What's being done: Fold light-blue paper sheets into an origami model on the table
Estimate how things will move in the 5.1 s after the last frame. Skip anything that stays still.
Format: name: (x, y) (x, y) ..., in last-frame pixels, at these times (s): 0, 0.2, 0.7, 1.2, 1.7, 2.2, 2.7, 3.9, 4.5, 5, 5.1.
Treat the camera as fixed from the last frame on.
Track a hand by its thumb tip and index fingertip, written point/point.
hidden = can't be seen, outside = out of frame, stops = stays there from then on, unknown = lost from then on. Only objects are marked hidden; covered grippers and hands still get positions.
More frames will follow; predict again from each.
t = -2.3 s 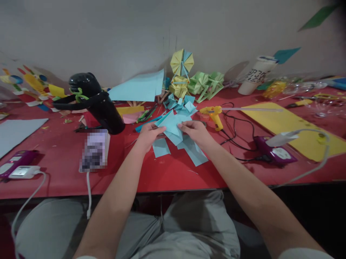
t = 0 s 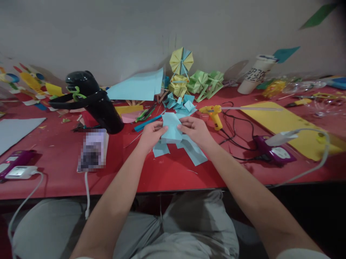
light-blue origami paper square: (171, 127) (171, 130) (168, 134) (168, 137) (174, 143) (174, 143) (174, 140) (172, 141) stops
left hand: (170, 127)/(169, 125) (168, 126)/(168, 126) (164, 123)/(163, 125) (168, 126)/(166, 126) (176, 135)/(173, 130) (175, 134)/(174, 133) (173, 136)/(176, 131) (171, 132)/(172, 131) (169, 129)/(170, 126) (170, 129)/(171, 126) (172, 129)/(171, 126)
right hand: (176, 127)/(177, 123) (177, 128)/(177, 124) (178, 128)/(172, 126) (178, 129)/(172, 129) (173, 131)/(177, 135) (174, 131)/(179, 134) (175, 131)/(180, 133) (173, 128)/(175, 127) (172, 133)/(172, 131) (173, 130)/(173, 130) (173, 130)/(173, 130)

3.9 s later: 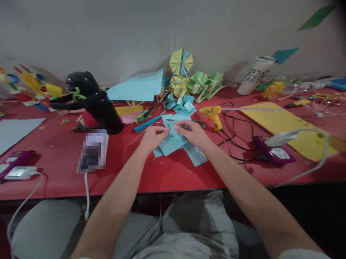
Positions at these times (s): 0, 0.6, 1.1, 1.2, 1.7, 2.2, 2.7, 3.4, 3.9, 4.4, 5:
light-blue origami paper square: (172, 141) (170, 140) (171, 139) (171, 140) (170, 140) (171, 140) (171, 140) (170, 136) stops
left hand: (171, 132)/(172, 131) (169, 130)/(170, 127) (170, 130)/(171, 127) (172, 130)/(171, 127) (172, 128)/(171, 128) (171, 128)/(171, 128) (170, 130)/(171, 129) (166, 127)/(167, 125) (166, 127)/(167, 125) (164, 126)/(164, 124) (166, 127)/(167, 125)
right hand: (173, 129)/(175, 127) (171, 133)/(172, 131) (173, 131)/(173, 131) (173, 131)/(173, 131) (173, 130)/(174, 130) (173, 129)/(173, 131) (174, 128)/(180, 130) (175, 127)/(178, 130) (175, 125)/(180, 130) (174, 127)/(181, 134) (175, 127)/(179, 134)

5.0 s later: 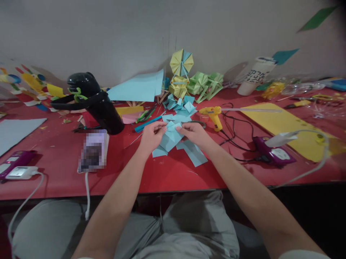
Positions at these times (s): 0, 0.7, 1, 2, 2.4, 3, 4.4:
left hand: (167, 128)/(168, 125) (170, 128)/(171, 130) (175, 130)/(173, 127) (173, 130)/(171, 130) (172, 130)/(171, 129) (168, 129)/(167, 128) (173, 132)/(171, 128)

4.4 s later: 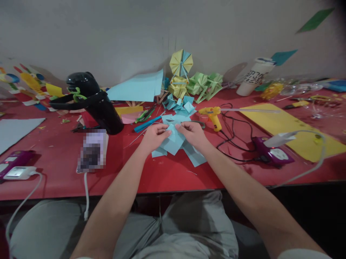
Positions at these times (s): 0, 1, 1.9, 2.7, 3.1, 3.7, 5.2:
left hand: (172, 132)/(171, 128) (173, 128)/(169, 135) (172, 131)/(171, 131) (171, 133)/(171, 130) (174, 132)/(173, 131) (171, 132)/(172, 130) (171, 129)/(168, 134)
right hand: (175, 125)/(184, 133) (172, 128)/(181, 135) (173, 128)/(183, 136) (174, 128)/(176, 131) (173, 131)/(176, 132) (173, 130)/(175, 131) (172, 132)/(175, 135)

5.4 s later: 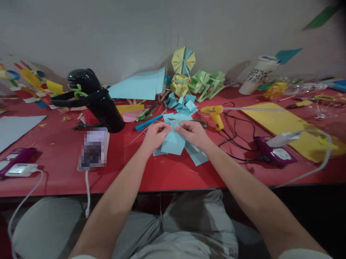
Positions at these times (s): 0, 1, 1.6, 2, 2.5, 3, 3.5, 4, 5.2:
light-blue origami paper square: (174, 140) (173, 128) (173, 128) (173, 129) (173, 130) (170, 130) stops
left hand: (173, 127)/(169, 133) (164, 124)/(167, 123) (170, 128)/(168, 128) (169, 129)/(165, 128) (168, 129)/(166, 129) (167, 130)/(167, 123) (167, 127)/(167, 120) (167, 130)/(167, 121) (166, 134)/(167, 125)
right hand: (174, 128)/(180, 134) (173, 135)/(169, 120) (182, 123)/(183, 124) (179, 126)/(182, 122) (177, 127)/(183, 128) (174, 131)/(170, 127) (174, 133)/(166, 125) (173, 132)/(167, 129) (180, 134)/(174, 132)

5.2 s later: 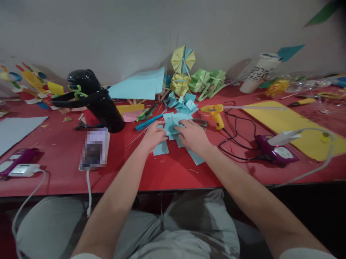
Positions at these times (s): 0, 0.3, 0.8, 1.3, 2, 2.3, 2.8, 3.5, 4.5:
light-blue origami paper square: (171, 127) (171, 128) (172, 128) (172, 129) (171, 126) (174, 128) (176, 129) (178, 130) (176, 126)
left hand: (166, 133)/(167, 124) (167, 134)/(167, 126) (169, 135)/(171, 127) (168, 137)/(171, 128) (167, 131)/(168, 123) (170, 132)/(173, 123) (172, 133)/(176, 124) (173, 134)/(178, 125) (170, 132)/(173, 124)
right hand: (180, 133)/(174, 131) (179, 134)/(176, 134) (175, 135)/(175, 133) (173, 138)/(178, 136) (177, 128)/(177, 127) (183, 129)/(180, 121) (185, 129)/(179, 124) (185, 130)/(180, 125) (178, 130)/(178, 123)

